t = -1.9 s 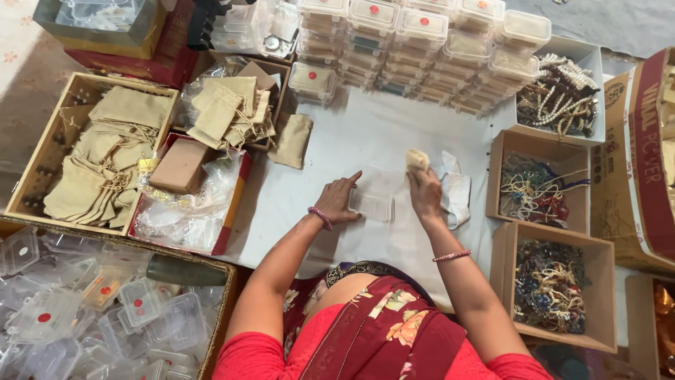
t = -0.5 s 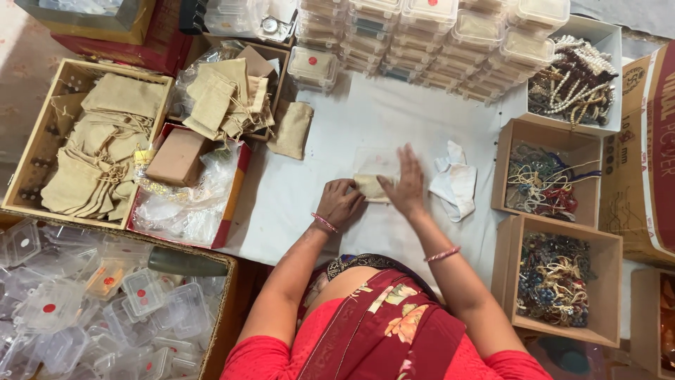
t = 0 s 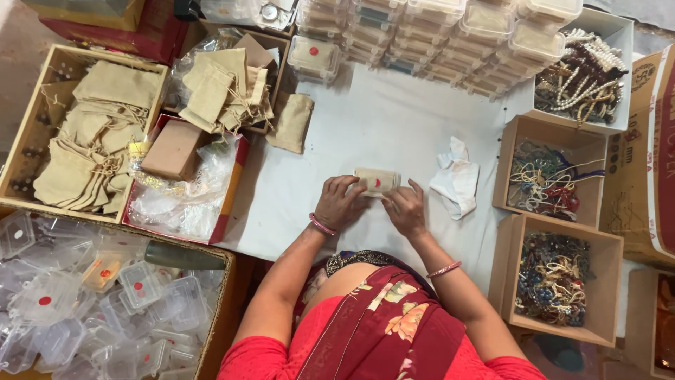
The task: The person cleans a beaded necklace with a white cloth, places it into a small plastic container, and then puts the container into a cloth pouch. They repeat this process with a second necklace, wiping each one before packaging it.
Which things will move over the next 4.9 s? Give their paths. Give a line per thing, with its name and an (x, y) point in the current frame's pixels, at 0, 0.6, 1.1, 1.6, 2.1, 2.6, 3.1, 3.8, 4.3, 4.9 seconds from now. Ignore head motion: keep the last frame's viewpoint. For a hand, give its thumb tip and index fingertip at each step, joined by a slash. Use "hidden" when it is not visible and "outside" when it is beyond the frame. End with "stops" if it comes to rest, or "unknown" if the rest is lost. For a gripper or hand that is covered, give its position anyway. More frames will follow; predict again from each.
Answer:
clear plastic container with red sticker: (377, 183) (374, 183) (377, 184) (369, 181) (376, 176) (387, 173) (386, 172) stops
white wiping cloth: (456, 179) (456, 179) (429, 162) (384, 165) (368, 166) (369, 172) (381, 163) (369, 172) (371, 171) (368, 160)
left hand: (366, 203)/(364, 183) (363, 199)/(358, 175) (369, 205)/(360, 159) (371, 205)/(356, 162) (356, 197)/(349, 168) (354, 184)/(353, 165) (360, 188)/(358, 160) (356, 193)/(349, 166) (356, 192)/(351, 164) (356, 187)/(350, 163)
right hand: (384, 199)/(385, 195) (382, 202)/(383, 197) (430, 185)/(428, 172) (378, 190)/(381, 175) (358, 196)/(361, 178) (352, 203)/(361, 189) (352, 186)/(365, 171) (353, 204)/(360, 189) (347, 198)/(357, 189) (347, 193)/(357, 172)

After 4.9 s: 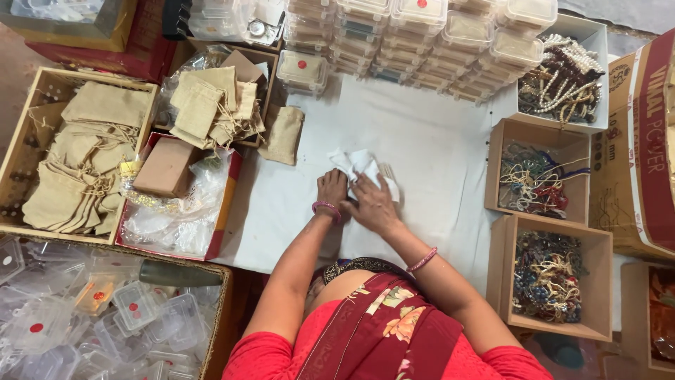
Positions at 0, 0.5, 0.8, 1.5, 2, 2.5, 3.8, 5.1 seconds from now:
clear plastic container with red sticker: (381, 174) (366, 184) (381, 177) (381, 174) (362, 184) (381, 176) stops
white wiping cloth: (362, 169) (390, 168) (364, 173) (361, 169) (384, 162) (363, 180) stops
left hand: (352, 196)/(345, 172) (371, 205)/(353, 168) (349, 195)/(343, 175) (347, 199)/(341, 172) (367, 206)/(350, 168) (353, 201)/(342, 179) stops
right hand: (342, 202)/(352, 181) (379, 188)/(382, 179) (343, 203)/(352, 183) (344, 209)/(352, 185) (365, 188)/(376, 171) (361, 214)/(361, 197) stops

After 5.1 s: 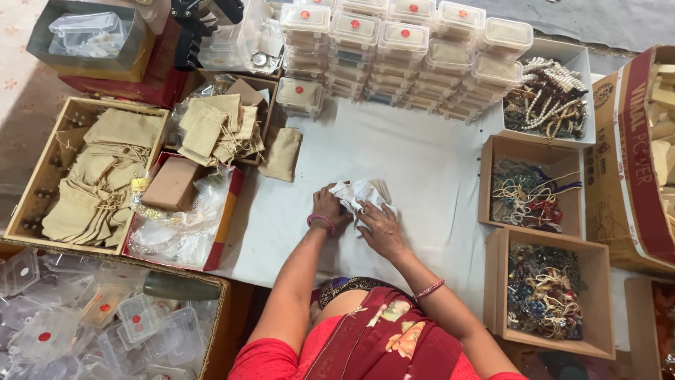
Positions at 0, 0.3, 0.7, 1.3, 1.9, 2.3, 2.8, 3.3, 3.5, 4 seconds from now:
clear plastic container with red sticker: (378, 191) (378, 191) (379, 190) (378, 189) (378, 190) (379, 189) (377, 189) (378, 189) (356, 193) (380, 189)
white wiping cloth: (356, 194) (356, 195) (356, 194) (357, 193) (358, 192) (352, 177) (354, 180) (355, 182) (372, 188) (361, 191)
left hand: (352, 218)/(348, 182) (352, 218)/(348, 182) (351, 218)/(348, 183) (353, 216)/(349, 180) (346, 213)/(343, 194) (340, 217)/(341, 186) (341, 206)/(340, 185) (342, 208)/(340, 185) (354, 210)/(344, 180) (349, 216)/(342, 190)
right hand: (359, 229)/(355, 212) (359, 229)/(355, 211) (359, 229)/(356, 211) (359, 227)/(356, 210) (357, 217)/(353, 202) (345, 202)/(344, 189) (345, 206)/(346, 194) (347, 214)/(346, 198) (366, 210)/(367, 200) (353, 219)/(356, 207)

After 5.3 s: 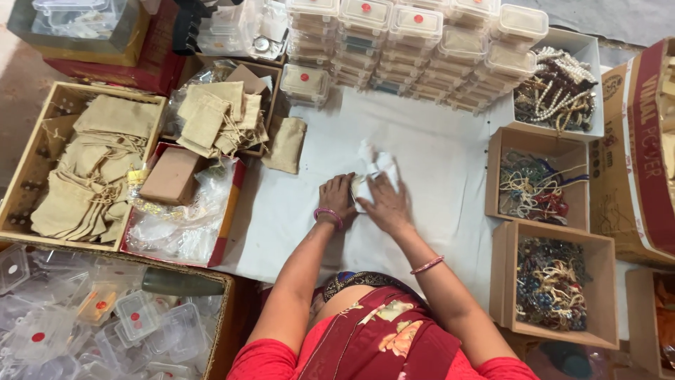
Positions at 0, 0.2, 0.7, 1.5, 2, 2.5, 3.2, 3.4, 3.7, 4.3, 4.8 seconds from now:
clear plastic container with red sticker: (361, 190) (382, 183) (374, 181) (364, 196) (364, 200) (363, 200) (371, 195) (373, 182) (377, 180) (379, 204) (386, 206)
white wiping cloth: (379, 167) (365, 186) (393, 174) (377, 169) (382, 166) (380, 165) (395, 172) (381, 178) (408, 183) (404, 186) (381, 204)
left hand: (359, 207)/(353, 173) (350, 207)/(345, 178) (368, 183)/(360, 182) (353, 181)/(366, 197) (353, 185)/(366, 199) (353, 182)/(366, 198) (359, 183)/(373, 202) (366, 193)/(364, 177) (365, 191)/(353, 172) (371, 214)/(379, 191) (369, 222)/(361, 175)
right hand: (359, 200)/(370, 176) (352, 219)/(355, 198) (386, 198)/(390, 183) (359, 201)/(373, 173) (364, 194)/(379, 168) (362, 194)/(377, 167) (397, 180)/(399, 167) (385, 199)/(388, 179) (415, 185)/(419, 174) (404, 196)/(409, 183) (381, 230)/(378, 221)

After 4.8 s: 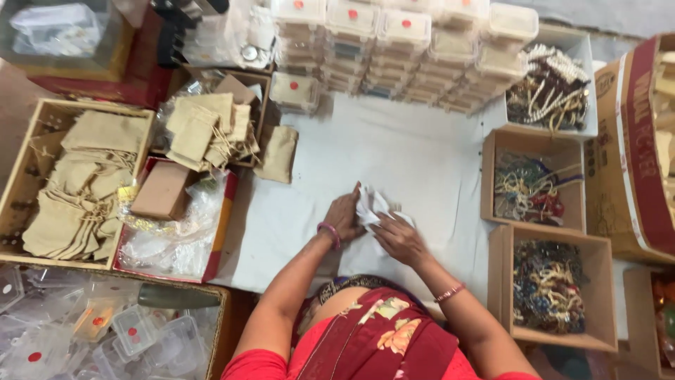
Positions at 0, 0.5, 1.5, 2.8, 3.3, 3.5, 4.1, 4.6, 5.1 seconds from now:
clear plastic container with red sticker: (380, 211) (315, 125) (299, 101) (297, 78) stops
white wiping cloth: (376, 209) (426, 208) (431, 207) (440, 201) (440, 201) (440, 201) (440, 201) (440, 201) (430, 199)
dark beaded necklace: hidden hidden hidden hidden hidden hidden (573, 182) (450, 191) (380, 195)
left hand: (365, 227)/(355, 180) (303, 146)/(298, 111) (309, 102)/(278, 116) (335, 171)/(332, 166) (331, 168)/(332, 166) (331, 169)/(333, 167) (332, 173)/(332, 170) (418, 204)/(415, 169) (347, 188)/(343, 173)
right hand: (376, 235)/(372, 226) (425, 229)/(428, 215) (427, 230)/(429, 216) (447, 203)/(453, 191) (541, 198)/(537, 184) (535, 200)/(527, 189) (582, 169)/(583, 167) (458, 171)/(458, 165) (413, 212)/(422, 187)

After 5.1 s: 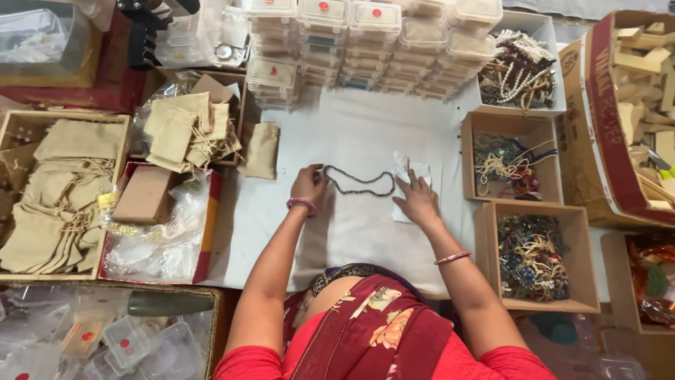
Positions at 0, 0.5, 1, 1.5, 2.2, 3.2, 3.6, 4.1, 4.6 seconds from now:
white wiping cloth: (409, 184) (347, 171) (378, 146) (389, 157) (391, 166) (343, 187) (400, 168) (374, 178) (338, 173)
dark beaded necklace: (360, 184) (379, 179) (354, 181) (354, 183) (356, 182) (369, 179) (358, 180) (348, 179) (368, 178)
left hand: (327, 179)/(321, 165) (341, 200)/(333, 179) (338, 196)/(331, 188) (323, 188)/(319, 187) (328, 190)/(327, 185) (324, 192)/(319, 186) (326, 191)/(320, 179) (330, 187)/(331, 184) (325, 188)/(318, 180)
right hand: (394, 198)/(400, 173) (351, 196)/(334, 176) (384, 181)/(371, 159) (398, 183)/(383, 164) (403, 190)/(389, 173) (348, 205)/(330, 195) (408, 194)/(396, 177) (388, 199)/(375, 187) (343, 201)/(325, 182)

